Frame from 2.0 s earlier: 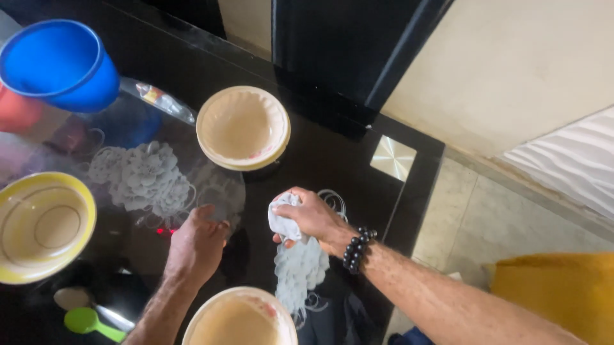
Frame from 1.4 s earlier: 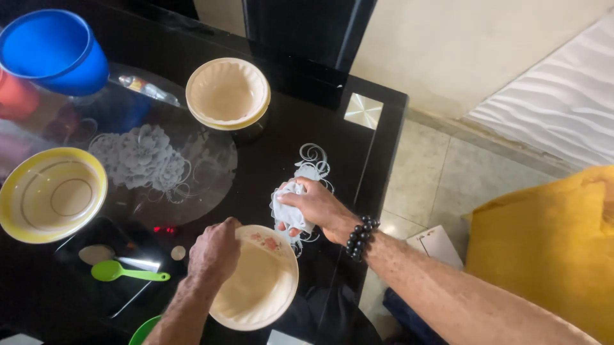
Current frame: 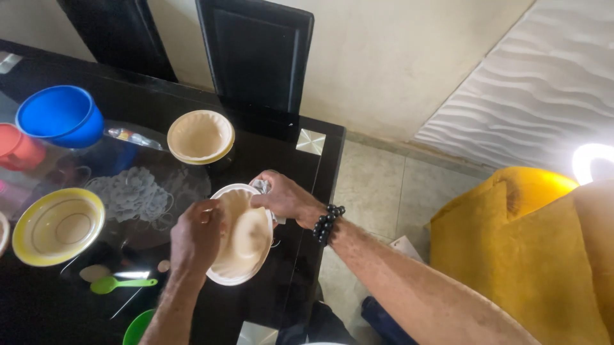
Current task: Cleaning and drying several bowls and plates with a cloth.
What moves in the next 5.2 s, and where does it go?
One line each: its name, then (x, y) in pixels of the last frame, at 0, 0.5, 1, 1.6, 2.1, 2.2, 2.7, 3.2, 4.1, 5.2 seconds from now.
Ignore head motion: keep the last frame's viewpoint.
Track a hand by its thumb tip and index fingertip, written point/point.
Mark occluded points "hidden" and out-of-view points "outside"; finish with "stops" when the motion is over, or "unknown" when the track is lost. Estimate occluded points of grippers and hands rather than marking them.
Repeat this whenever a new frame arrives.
cream bowl with red flower print: (242, 236) (234, 250) (229, 256) (232, 232) (241, 237) (233, 250) (233, 222) (245, 213) (224, 259) (212, 269)
white cloth: (260, 186) (248, 191) (243, 200) (238, 178) (242, 171) (231, 178) (242, 168) (236, 171) (225, 177) hidden
left hand: (220, 207)/(217, 201) (233, 191)/(240, 202) (230, 190)/(233, 211) (224, 188)/(230, 202) (235, 198)/(235, 209) (230, 198)/(231, 209) (231, 191)/(232, 203) (236, 186)/(237, 193) (217, 177)/(223, 201) (190, 172)/(209, 203)
right hand: (252, 201)/(253, 188) (230, 204)/(238, 189) (222, 218)/(227, 193) (236, 177)/(228, 164) (244, 173)/(238, 164) (237, 177)/(227, 169) (247, 173)/(239, 165) (263, 174)/(267, 174) (230, 190)/(228, 171) (211, 201)/(208, 178)

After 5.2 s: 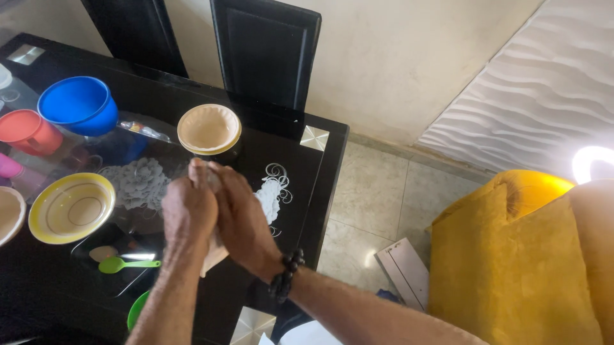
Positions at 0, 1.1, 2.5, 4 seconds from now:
cream bowl with red flower print: (214, 255) (203, 200) (231, 225) (216, 202)
white cloth: hidden (234, 248) hidden (254, 185)
left hand: (196, 164)/(213, 195) (174, 182)/(183, 186) (186, 196)/(208, 202) (190, 183)/(206, 198)
right hand: (215, 191)/(213, 170) (241, 200)/(232, 196) (242, 180)/(240, 188) (245, 181)/(244, 191)

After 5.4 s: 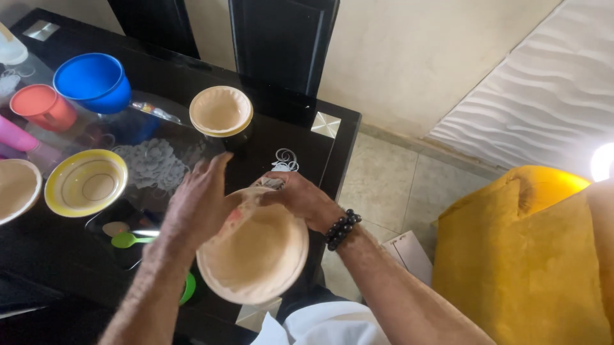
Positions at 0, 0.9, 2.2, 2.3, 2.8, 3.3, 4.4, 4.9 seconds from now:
cream bowl with red flower print: (253, 247) (240, 192) (234, 211) (228, 207) (234, 227) (230, 228) (218, 198) (219, 207)
white cloth: (272, 182) hidden (247, 215) (253, 217) (239, 194) (236, 195) (242, 203) (223, 210)
left hand: (245, 194)/(228, 155) (203, 190)/(199, 190) (215, 195)/(197, 174) (250, 218)/(246, 196) (234, 213)/(225, 180) (231, 218)/(227, 189) (247, 224)/(241, 201) (228, 232)/(227, 211)
right hand: (262, 199)/(253, 189) (230, 221)/(217, 212) (265, 193)/(254, 196) (266, 201)/(256, 195) (262, 184)/(238, 197) (260, 187)/(244, 195) (257, 166)/(251, 168) (252, 174)/(237, 193)

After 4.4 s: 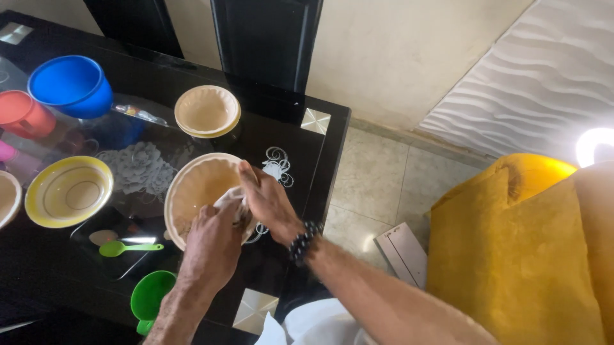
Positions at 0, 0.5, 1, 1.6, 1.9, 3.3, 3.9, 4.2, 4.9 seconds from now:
cream bowl with red flower print: (206, 199) (208, 209) (218, 215) (207, 226) (202, 239) (210, 216) (227, 189) (190, 226) (226, 197)
white cloth: (232, 203) (213, 211) (226, 231) (241, 223) (207, 188) (180, 187) (251, 214) (235, 185) (253, 213)
left hand: (238, 225)/(231, 202) (219, 233)/(216, 212) (220, 250)/(217, 224) (239, 238)/(230, 218) (218, 212)/(198, 177) (177, 201)/(163, 169) (247, 224)/(221, 195) (238, 197)/(219, 178) (249, 243)/(251, 228)
right hand: (246, 165)/(240, 168) (241, 174)/(227, 194) (250, 185)/(239, 206) (246, 181)/(230, 201) (236, 185)/(224, 208) (244, 182)/(243, 191) (272, 163)/(257, 173) (254, 173)/(229, 199) (276, 165)/(254, 180)

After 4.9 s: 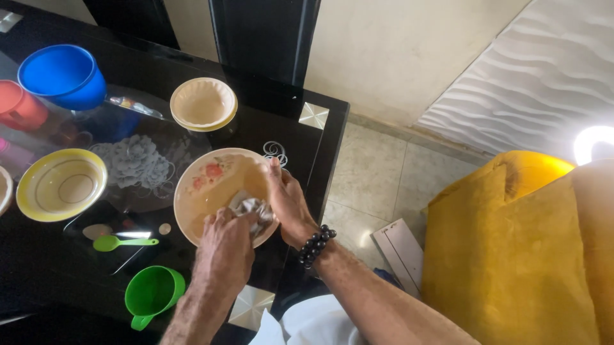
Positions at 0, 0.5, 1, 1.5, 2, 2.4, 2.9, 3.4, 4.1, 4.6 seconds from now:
cream bowl with red flower print: (223, 195) (196, 213) (217, 209) (200, 213) (223, 220) (219, 224) (218, 221) (193, 241) (207, 214) (204, 200)
white cloth: (250, 211) (223, 177) (209, 207) (240, 221) (211, 256) (186, 286) (174, 284) (232, 228) (232, 221) (237, 209)
left hand: (246, 241)/(248, 226) (236, 203)/(218, 177) (201, 222)/(196, 207) (249, 230)/(236, 216) (201, 215)/(191, 216) (248, 247)/(236, 245) (233, 248)/(224, 239) (231, 215)/(226, 205) (244, 232)/(233, 212) (229, 203)/(231, 190)
right hand: (274, 162)/(252, 177) (245, 172)/(227, 182) (253, 173)/(241, 184) (246, 184)/(232, 200) (253, 179)/(241, 194) (252, 190)/(246, 213) (253, 186)/(241, 202) (237, 194)/(224, 210) (248, 186)/(238, 197) (249, 176)/(235, 190)

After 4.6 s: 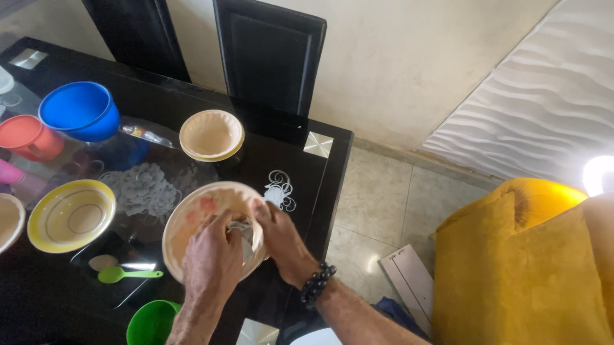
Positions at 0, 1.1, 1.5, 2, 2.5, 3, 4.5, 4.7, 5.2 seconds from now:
cream bowl with red flower print: (211, 228) (245, 112) (232, 130) (227, 148) (227, 147) (222, 143) hidden hidden hidden
white cloth: (244, 236) (228, 123) (216, 139) (216, 157) (221, 176) (241, 169) (217, 160) (218, 155) (216, 161)
plain cream fluted bowl: (211, 134) (211, 134) hidden hidden hidden hidden (218, 116) (219, 111) (211, 117)
yellow-rimmed bowl: (222, 158) (222, 158) hidden hidden hidden hidden (250, 146) (254, 149) (280, 146)
left hand: (236, 231)/(238, 217) (219, 102)/(213, 85) (211, 121)/(200, 114) (207, 143)/(193, 131) (217, 165)/(204, 158) (232, 166)/(228, 156) (212, 128)/(208, 127) (210, 122)/(205, 120) (198, 131)/(194, 128)
right hand: (255, 204)/(242, 217) (276, 86)/(269, 100) (258, 123)/(265, 122) (256, 139)/(256, 138) (252, 152)/(263, 143) (252, 147)/(262, 136) (263, 154)/(268, 153) (269, 155)/(271, 155) (306, 151)/(302, 156)

